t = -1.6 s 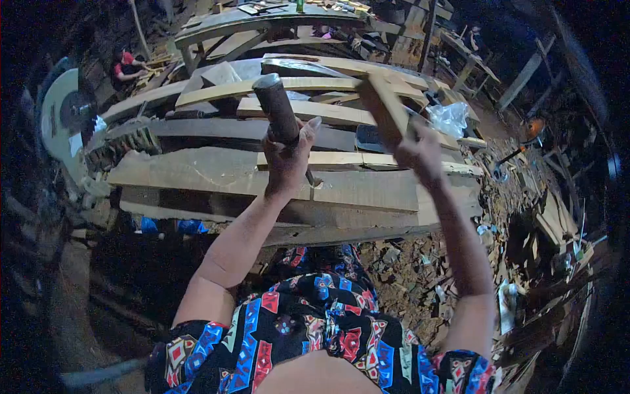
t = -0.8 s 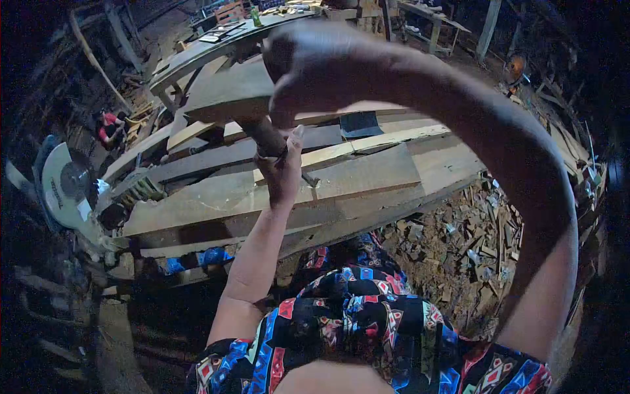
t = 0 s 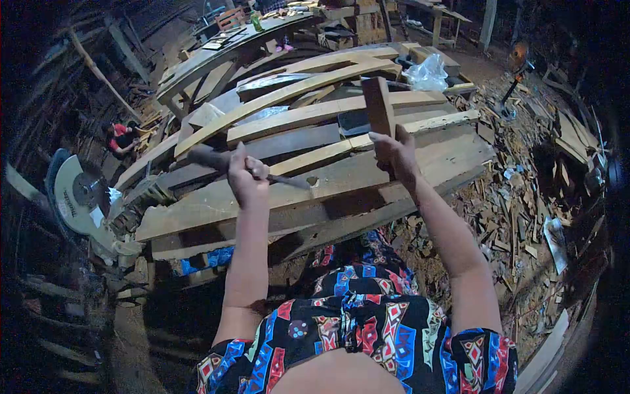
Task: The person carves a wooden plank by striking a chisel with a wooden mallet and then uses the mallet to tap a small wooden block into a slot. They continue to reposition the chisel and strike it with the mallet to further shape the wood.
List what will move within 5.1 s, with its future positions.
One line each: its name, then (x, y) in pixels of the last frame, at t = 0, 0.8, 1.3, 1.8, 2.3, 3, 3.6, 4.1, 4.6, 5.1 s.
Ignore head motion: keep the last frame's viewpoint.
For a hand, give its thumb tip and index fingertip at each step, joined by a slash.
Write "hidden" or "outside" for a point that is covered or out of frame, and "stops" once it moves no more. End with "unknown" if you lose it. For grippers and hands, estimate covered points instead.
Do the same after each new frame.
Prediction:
chisel with dark round handle: (234, 165) (251, 148) (283, 140) (298, 141) (325, 129) (280, 122) (284, 128) (278, 133) stops
rectangular wooden block mallet: (381, 120) (373, 122) (370, 28) (352, 30) (328, 91) (366, 127) (345, 147) stops
left hand: (239, 145)/(242, 159) (269, 130)/(263, 137) (307, 128)/(300, 137) (323, 131)/(314, 136) (339, 132)/(327, 125) (277, 128)/(274, 119) (277, 135)/(275, 128) stops
right hand: (373, 135)/(378, 131) (368, 142)/(375, 136) (366, 58)/(363, 47) (350, 68)/(351, 37) (365, 139)/(363, 105) (356, 145)/(370, 115) outside/(186, 349) (218, 367)/(167, 339) (235, 369)/(175, 338) (232, 384)/(175, 349)

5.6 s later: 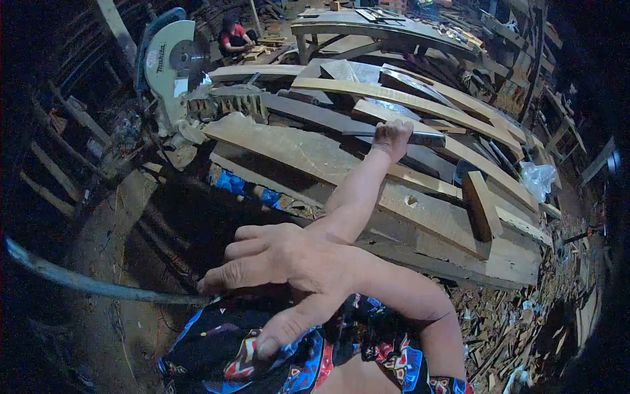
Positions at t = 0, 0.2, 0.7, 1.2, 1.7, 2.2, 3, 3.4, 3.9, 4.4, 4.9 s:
chisel with dark round handle: (409, 137) (411, 137) (411, 137) (411, 137) (411, 137) (411, 137) (426, 105) (418, 129) (419, 144) (437, 156) (437, 154)
rectangular wooden block mallet: (481, 205) (481, 205) (481, 205) (481, 205) (481, 205) (481, 205) (480, 199) (480, 198) (482, 198) (570, 143) (475, 120)
left hand: (402, 138)/(405, 131) (402, 138)/(405, 130) (402, 139)/(405, 131) (403, 138)/(405, 130) (402, 138)/(405, 131) (403, 139)/(404, 131) (431, 116)/(428, 106) (444, 135)/(437, 133) (444, 148)/(434, 150) (461, 160)/(449, 161) (459, 163)/(446, 165)
right hand: (272, 351)/(223, 281) (289, 328)/(245, 264) (273, 307)/(248, 271) (264, 273)/(248, 260) (268, 268)/(245, 256) (308, 280)/(268, 259) (477, 218)/(494, 199) (480, 221)/(493, 197) (478, 219)/(494, 201) (544, 153)/(560, 121) (488, 157)/(497, 118)

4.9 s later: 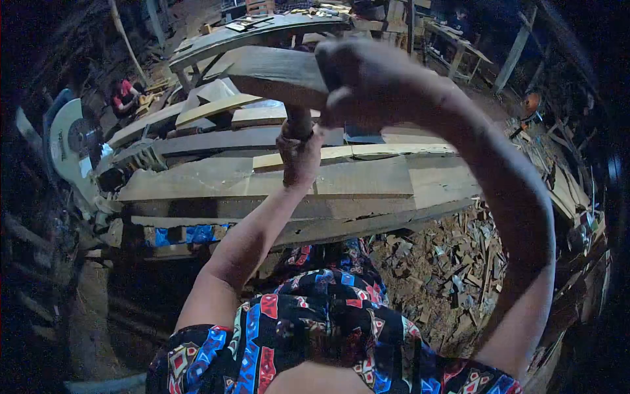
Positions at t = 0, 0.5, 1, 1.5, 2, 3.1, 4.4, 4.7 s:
chisel with dark round handle: (299, 126) (301, 133) (300, 132) (276, 132) (292, 116) (302, 134) (299, 122) (349, 138)
rectangular wooden block mallet: (290, 79) (333, 30) (351, 27) (380, 128) (386, 133) (419, 52) (383, 134) (384, 125)
left hand: (324, 123)/(313, 132) (327, 129)/(318, 132) (324, 131)/(316, 132) (302, 129)/(295, 132) (322, 114)/(312, 116) (327, 130)/(318, 135) (328, 129)/(317, 131) (355, 144)/(352, 134)
right hand: (323, 103)/(318, 64) (320, 56)/(334, 35) (325, 56)/(332, 40) (368, 143)/(375, 134) (374, 147)/(382, 144) (390, 54)/(389, 35) (370, 150)/(376, 141) (371, 155)/(376, 146)

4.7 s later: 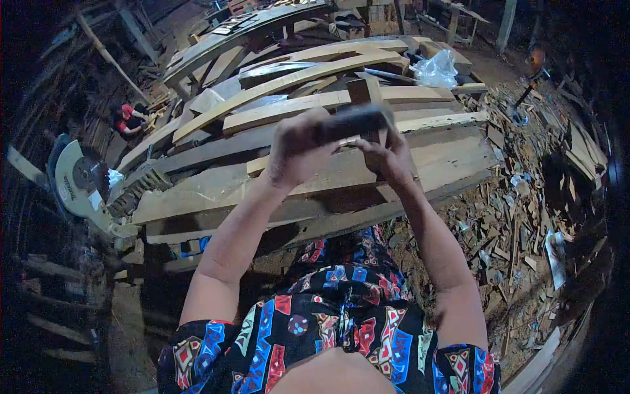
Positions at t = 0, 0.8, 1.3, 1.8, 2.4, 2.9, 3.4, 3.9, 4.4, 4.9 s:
chisel with dark round handle: (327, 129) (264, 134) (268, 130) (270, 130) (275, 133) (263, 134) (242, 121) (251, 132) (259, 129) (268, 124)
rectangular wooden block mallet: (368, 106) (367, 118) (262, 33) (235, 60) (257, 10) (263, 97) (377, 114) (374, 117) (363, 96) (222, 41)
left hand: (334, 135)/(329, 124) (291, 122)/(282, 128) (294, 121)/(287, 130) (295, 121)/(287, 129) (302, 124)/(292, 132) (286, 131)/(282, 138) (257, 107)/(261, 114) (263, 116)/(271, 132) (279, 115)/(276, 131) (291, 113)/(284, 127)
right hand: (360, 142)/(367, 130) (358, 143)/(365, 131) (259, 88)/(266, 55) (271, 89)/(271, 71) (212, 57)/(222, 31) (299, 137)/(313, 107) (372, 142)/(379, 136) (368, 146)/(377, 138) (371, 114)/(376, 108) (292, 60)/(283, 41)

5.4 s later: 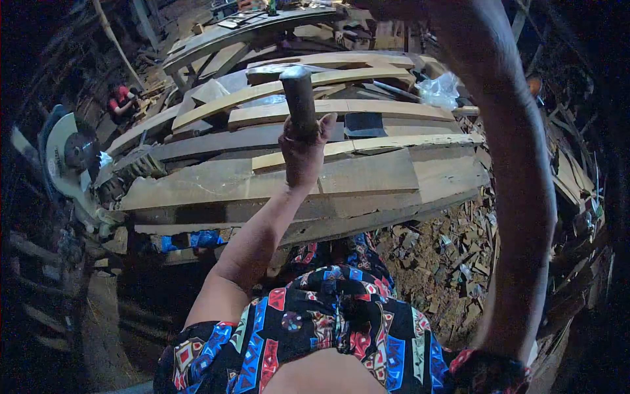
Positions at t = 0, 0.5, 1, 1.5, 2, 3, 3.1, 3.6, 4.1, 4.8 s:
chisel with dark round handle: (304, 125) (310, 124) (318, 127) (318, 127) (316, 127) (311, 126) (309, 124) (309, 125) (307, 129) (311, 130)
rectangular wooden block mallet: (389, 8) (309, 60) (336, 30) (378, 28) (417, 31) (382, 31) (370, 37) (318, 68) (317, 31) (340, 73)
left hand: (330, 116)/(317, 125) (336, 121)/(324, 123) (345, 126)/(335, 120) (342, 126)/(332, 127) (340, 129)/(331, 124) (332, 124)/(324, 130) (330, 122)/(324, 134) (337, 124)/(323, 130) (335, 126)/(322, 130) (342, 125)/(327, 131)
right hand: (356, 44)/(350, 12) (359, 82)/(350, 53) (380, 74)/(376, 55) (394, 5)/outside (389, 92)/(374, 60) (372, 68)/(372, 48) (364, 86)/(363, 62) (367, 98)/(362, 68) (383, 80)/(383, 56) (388, 107)/(379, 84)

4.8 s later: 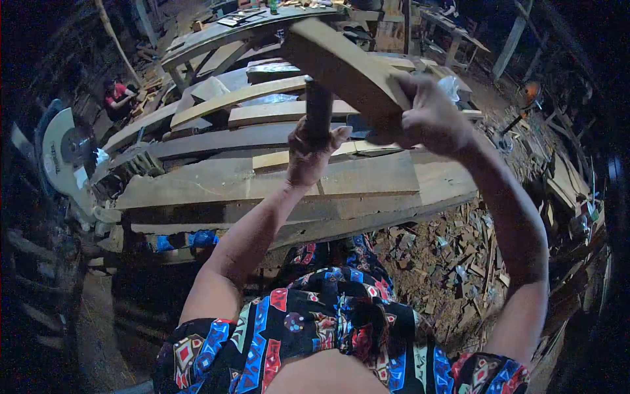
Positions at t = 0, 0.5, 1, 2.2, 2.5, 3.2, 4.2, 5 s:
chisel with dark round handle: (316, 130) (301, 130) (239, 123) (284, 139) (289, 137) (320, 132) (341, 136) (352, 140)
rectangular wooden block mallet: (349, 74) (377, 66) (396, 130) (391, 131) (388, 131) (426, 82) (412, 63) (400, 103)
left hand: (347, 126)/(331, 132) (329, 132)/(318, 132) (273, 108)/(268, 124) (314, 130)/(304, 138) (321, 129)/(311, 133) (350, 135)/(335, 137) (365, 148)/(358, 131) (371, 155)/(361, 142)
right hand: (396, 109)/(387, 86) (383, 120)/(388, 101) (385, 151)/(392, 148) (382, 157)/(390, 151) (382, 158)/(389, 153) (424, 128)/(435, 108) (437, 125)/(446, 89) (440, 149)/(457, 124)

